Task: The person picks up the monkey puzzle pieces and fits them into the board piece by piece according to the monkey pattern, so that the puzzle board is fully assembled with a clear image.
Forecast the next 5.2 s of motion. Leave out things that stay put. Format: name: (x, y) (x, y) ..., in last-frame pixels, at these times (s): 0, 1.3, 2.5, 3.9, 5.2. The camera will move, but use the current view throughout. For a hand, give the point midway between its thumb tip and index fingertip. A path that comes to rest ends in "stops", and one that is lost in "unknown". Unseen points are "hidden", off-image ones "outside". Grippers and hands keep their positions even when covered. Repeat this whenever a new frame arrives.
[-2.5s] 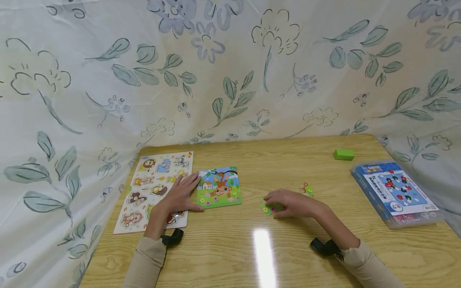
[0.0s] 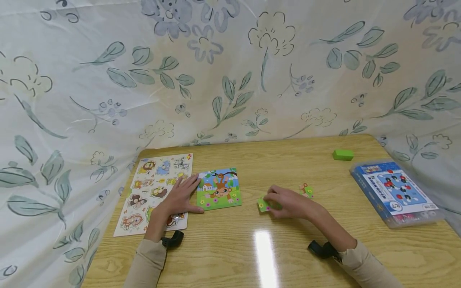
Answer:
green corner puzzle piece with yellow and pink flowers: (265, 205) (203, 199) stops
right hand: (268, 208) (208, 200) (208, 206) (211, 202) (284, 207)

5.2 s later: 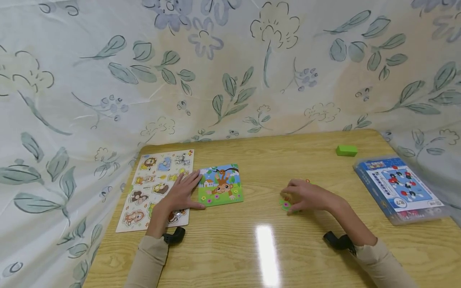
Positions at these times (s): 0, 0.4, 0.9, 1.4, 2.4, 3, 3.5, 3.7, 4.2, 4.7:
green edge puzzle piece with pink flower: (287, 205) (288, 201) (287, 200) (288, 200) (288, 201) (282, 199) (280, 199) (277, 196) (272, 197) (255, 202)
right hand: (287, 204) (289, 205) (288, 202) (289, 203) (290, 204) (284, 200) (285, 201) (283, 199) (277, 200) (259, 204)

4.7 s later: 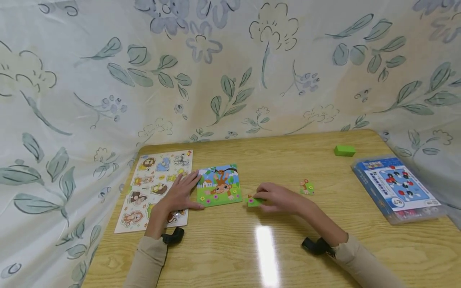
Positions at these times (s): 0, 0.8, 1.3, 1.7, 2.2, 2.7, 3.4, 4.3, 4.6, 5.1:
green edge puzzle piece with pink flower: (254, 202) (216, 195) (216, 195) (217, 196) (217, 196) (218, 197) stops
right hand: (258, 204) (220, 198) (221, 199) (221, 200) (222, 201) (222, 202) (221, 201) (284, 182) (307, 180) (311, 183)

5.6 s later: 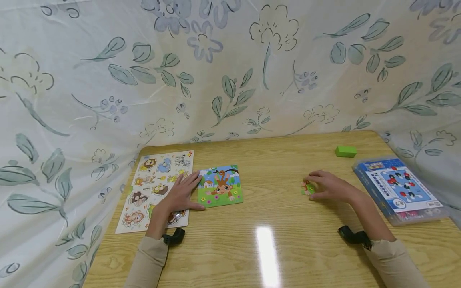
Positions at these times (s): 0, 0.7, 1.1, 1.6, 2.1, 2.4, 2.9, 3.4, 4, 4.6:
green corner puzzle piece with orange patch and yellow flower: (308, 188) (309, 189) (308, 189) (307, 189) (285, 186) (250, 190) (235, 192) stops
right hand: (309, 190) (309, 191) (308, 192) (306, 192) (284, 188) (250, 193) (232, 196) (232, 198) stops

